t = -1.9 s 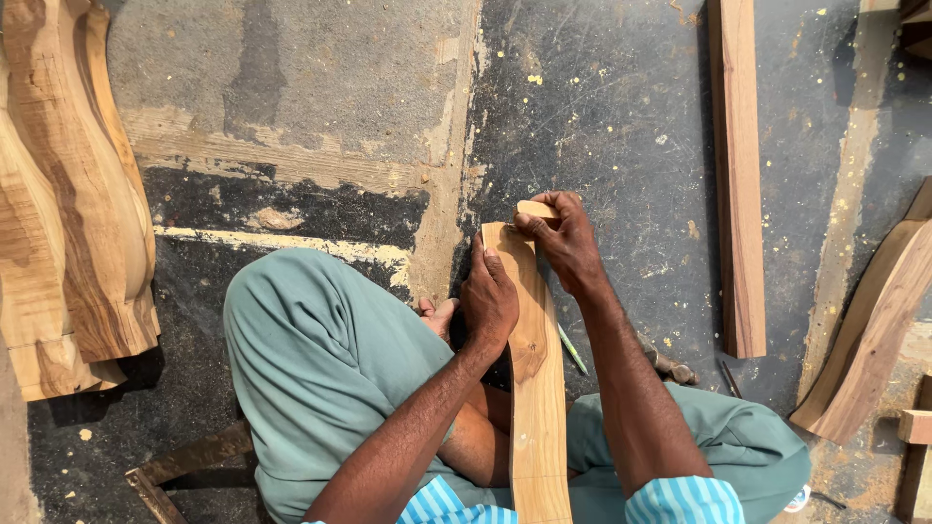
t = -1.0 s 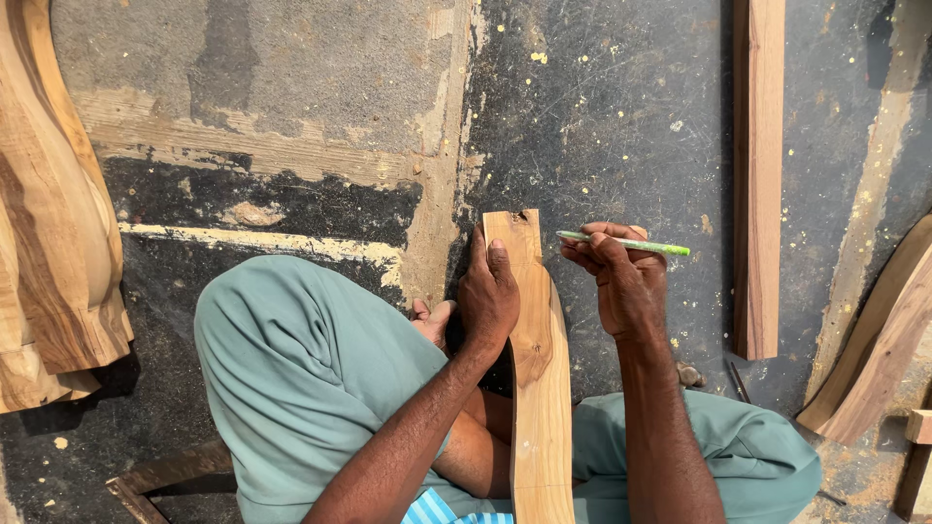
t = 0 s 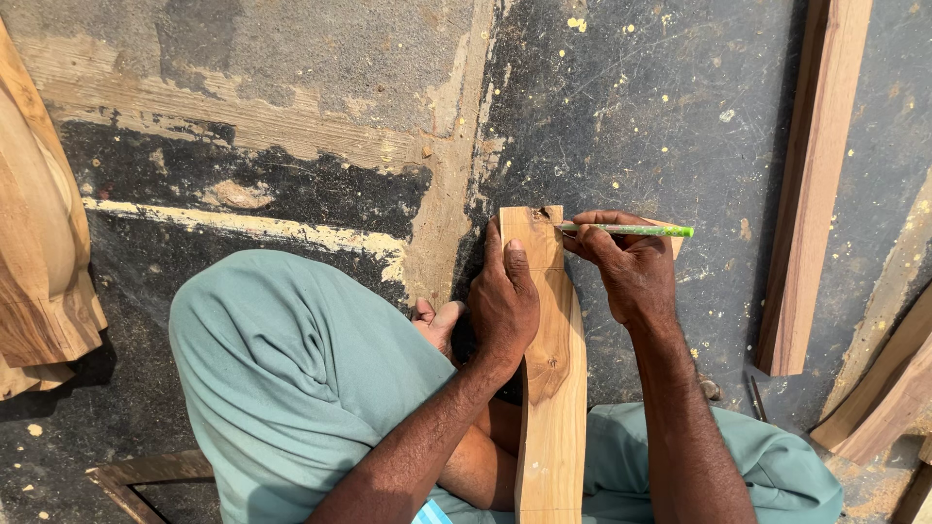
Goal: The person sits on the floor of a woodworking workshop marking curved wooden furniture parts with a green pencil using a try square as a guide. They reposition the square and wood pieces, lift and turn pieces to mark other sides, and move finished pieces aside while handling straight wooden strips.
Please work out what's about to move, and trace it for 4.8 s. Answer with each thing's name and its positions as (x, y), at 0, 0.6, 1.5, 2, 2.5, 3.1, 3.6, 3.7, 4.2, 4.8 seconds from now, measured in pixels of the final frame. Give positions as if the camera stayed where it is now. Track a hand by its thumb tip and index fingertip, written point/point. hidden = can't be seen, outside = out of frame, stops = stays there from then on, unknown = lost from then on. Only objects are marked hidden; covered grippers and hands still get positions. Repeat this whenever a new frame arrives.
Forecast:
light curved wooden leg with knot: (553, 374) (554, 375) (557, 374) (555, 373) (540, 375) (540, 375) (545, 344) (541, 325) (536, 305) (543, 313)
green pencil: (626, 229) (650, 228) (609, 230) (664, 245) (723, 398) (707, 414) (591, 480) (560, 432) (499, 333) (507, 342)
metal try square: (146, 467) (146, 467) (146, 467) (146, 467) (146, 467) (118, 514) (198, 332) (401, 190) (443, 200) (428, 201)
left hand: (517, 245)/(492, 222) (517, 245)/(494, 222) (520, 244)/(496, 221) (518, 240)/(496, 218) (124, 441)/(95, 444) (118, 427)/(112, 444) (323, 252)/(334, 263) (462, 191)/(453, 211) (497, 224)/(466, 237) (514, 215)/(522, 178)
right hand: (587, 228)/(580, 219) (603, 224)/(594, 215) (572, 229)/(565, 218) (619, 230)/(611, 217) (680, 364)/(657, 348) (659, 371)/(633, 361) (531, 433)/(542, 380) (494, 409)/(546, 347) (478, 346)/(515, 306) (487, 336)/(521, 307)

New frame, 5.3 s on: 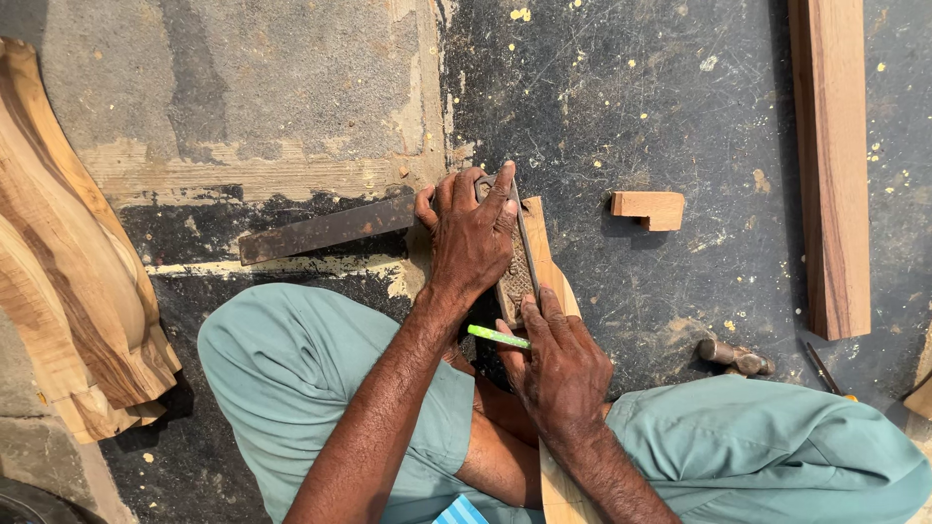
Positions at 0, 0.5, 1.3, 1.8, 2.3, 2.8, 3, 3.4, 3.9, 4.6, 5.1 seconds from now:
light curved wooden leg with knot: (564, 300) (564, 300) (563, 301) (565, 301) (566, 300) (564, 367) (566, 366) (565, 367) (564, 368) (561, 372) (551, 282)
green pencil: (498, 336) (497, 338) (497, 336) (498, 337) (499, 338) (622, 244) (587, 238) (582, 235) (574, 222) (560, 189) (516, 320)
right hand: (501, 331)/(529, 301) (499, 329)/(528, 301) (499, 330)/(529, 301) (500, 333)/(529, 304) (502, 333)/(530, 303) (600, 243)/(594, 237) (562, 241)/(563, 223) (552, 240)/(552, 226) (546, 241)/(551, 242) (540, 210)/(544, 211) (508, 343)/(543, 293)

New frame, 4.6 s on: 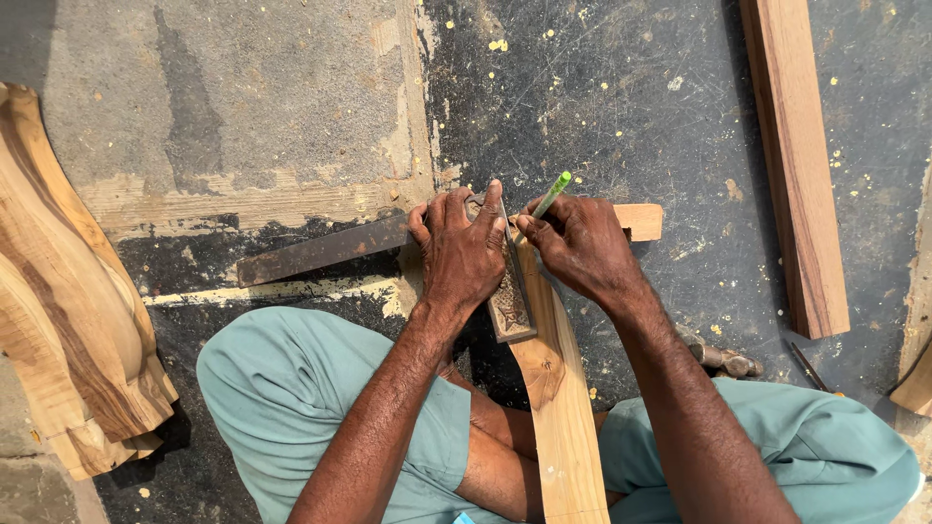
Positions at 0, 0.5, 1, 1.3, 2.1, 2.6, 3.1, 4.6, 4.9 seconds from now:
light curved wooden leg with knot: (556, 383) (541, 294) (545, 302) (546, 305) (540, 305) (540, 305) (552, 385) stops
green pencil: (543, 204) (508, 332) (498, 360) (499, 363) (495, 364) (493, 364) (582, 259) (550, 220) (560, 256)
right hand: (526, 225)/(530, 225) (502, 356)/(532, 305) (508, 363)/(526, 313) (504, 360)/(527, 318) (503, 361)/(526, 317) (501, 361)/(526, 319) (560, 262)/(559, 243) (528, 229)/(525, 223) (543, 273)/(540, 272)

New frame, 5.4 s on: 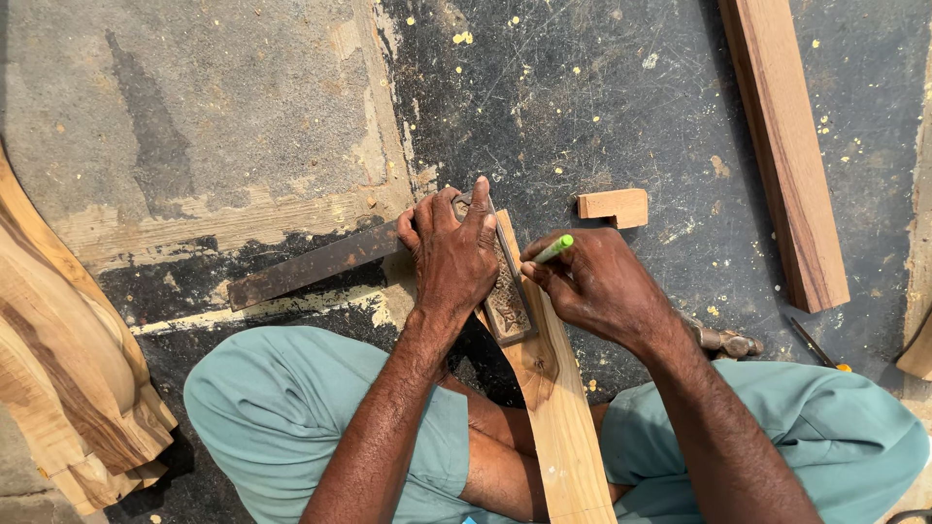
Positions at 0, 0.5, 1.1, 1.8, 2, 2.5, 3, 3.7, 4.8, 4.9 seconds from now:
light curved wooden leg with knot: (552, 378) (558, 369) (570, 369) (519, 189) (504, 135) (552, 133) (646, 195) stops
green pencil: (549, 252) (594, 271) (587, 273) (679, 235) (739, 194) (834, 168) (636, 298) (553, 204) (568, 186) (563, 197)
metal try square: (384, 240) (367, 240) (310, 223) stops
long straight wooden strip: (779, 128) (779, 128) (779, 128) (779, 128) (779, 128) (808, 51) (523, 223) (408, 244) (592, 175) (577, 182)
left hand: (490, 223)/(486, 184) (468, 206)/(479, 177) (447, 228)/(418, 192) (492, 270)/(507, 262) (474, 218)/(468, 205) (505, 246)/(477, 178) (459, 81)/(501, 35) (546, 349)/(552, 139) (650, 294)/(614, 222) (650, 288)/(613, 216)
right hand: (530, 272)/(525, 266) (584, 295)/(576, 283) (562, 288)/(555, 258) (646, 253)/(642, 254) (705, 216)/(736, 202) (768, 187)/(829, 186) (587, 305)/(626, 255) (555, 217)/(540, 184) (582, 193)/(554, 176) (583, 203)/(546, 182)

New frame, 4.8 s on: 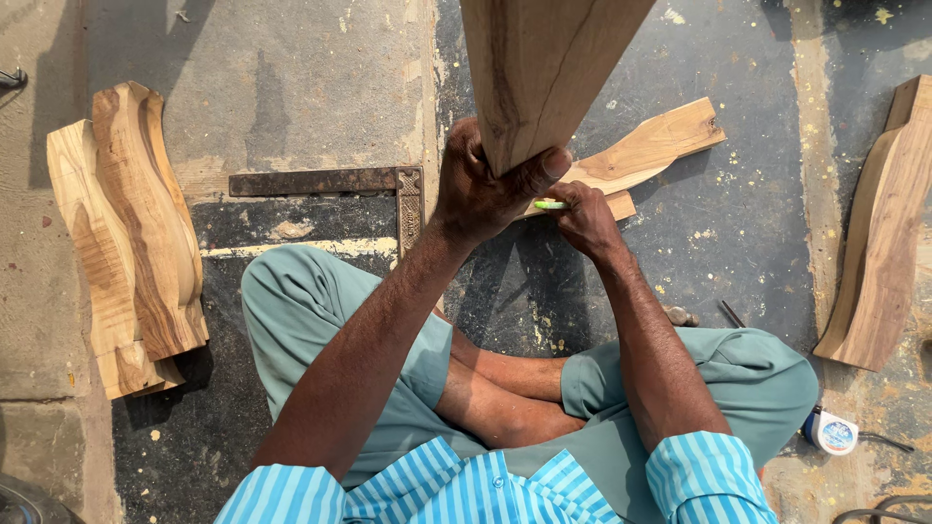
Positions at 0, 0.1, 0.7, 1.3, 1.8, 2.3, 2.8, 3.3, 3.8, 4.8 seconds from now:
green pencil: (550, 205) (546, 212) (542, 216) (547, 214) (545, 214) (545, 211) (657, 188) (627, 192) (556, 221) (546, 240)
long straight wooden strip: (532, 95) (522, 96) (540, 99) (559, 92) (555, 93) (536, 99) (524, 107) (518, 108) (393, 157) (469, 202)
left hand: (563, 164)/(553, 150) (564, 164)/(553, 146) (570, 164)/(557, 149) (582, 162)/(559, 150) (580, 162)/(565, 144) (575, 160)/(556, 144) (563, 163)/(552, 141) (560, 170)/(555, 136) (485, 197)/(496, 161) (491, 251)/(501, 188)
right hand: (562, 212)/(540, 197) (562, 218)/(534, 199) (552, 221)/(525, 203) (540, 212)/(531, 204) (549, 212)/(531, 204) (547, 208)/(527, 199) (659, 170)/(630, 182) (616, 176)/(594, 192) (541, 228)/(537, 221) (526, 242)/(524, 233)

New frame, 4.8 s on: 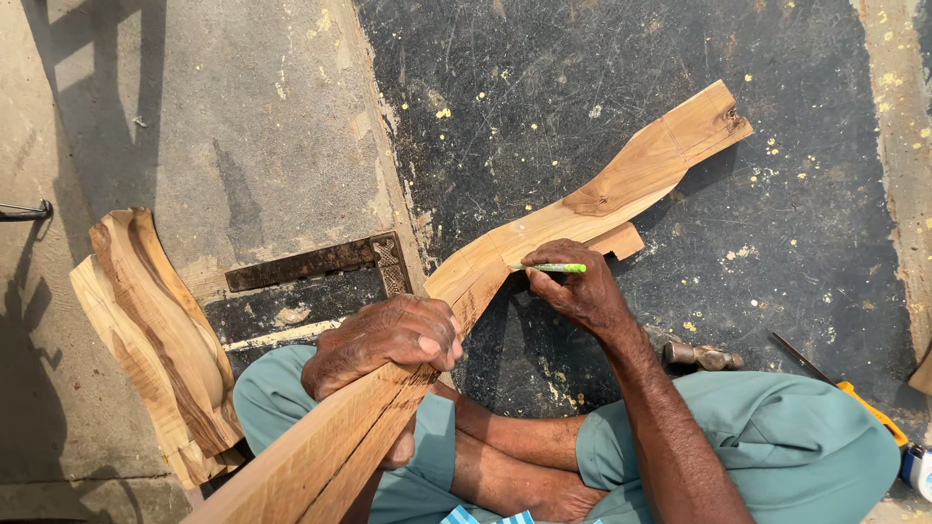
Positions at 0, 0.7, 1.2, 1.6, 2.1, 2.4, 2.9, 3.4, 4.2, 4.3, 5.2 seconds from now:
green pencil: (553, 268) (551, 270) (559, 266) (547, 270) (545, 268) (550, 265) (561, 313) (567, 295) (546, 322) (547, 323) (553, 318)
long straight wooden strip: (364, 415) (372, 413) (370, 419) (379, 406) (371, 409) (367, 412) (370, 276) (564, 192) (584, 226) stops
left hand: (405, 463)/(424, 342) (405, 473)/(421, 352) (404, 490)/(425, 356) (384, 444)/(418, 357) (403, 480)/(414, 356) (403, 467)/(419, 348) (490, 308)/(491, 259) (566, 304)/(561, 210) (596, 319)/(603, 222) (598, 318)/(604, 218) (598, 320)/(597, 223)
right hand: (530, 276)/(528, 263) (527, 279)/(527, 265) (530, 276)/(529, 263) (524, 276)/(523, 262) (524, 275)/(522, 261) (529, 271)/(526, 259) (543, 309)/(539, 293) (534, 272)/(538, 267) (504, 296)/(516, 293) (506, 298)/(519, 295) (506, 301)/(528, 295)

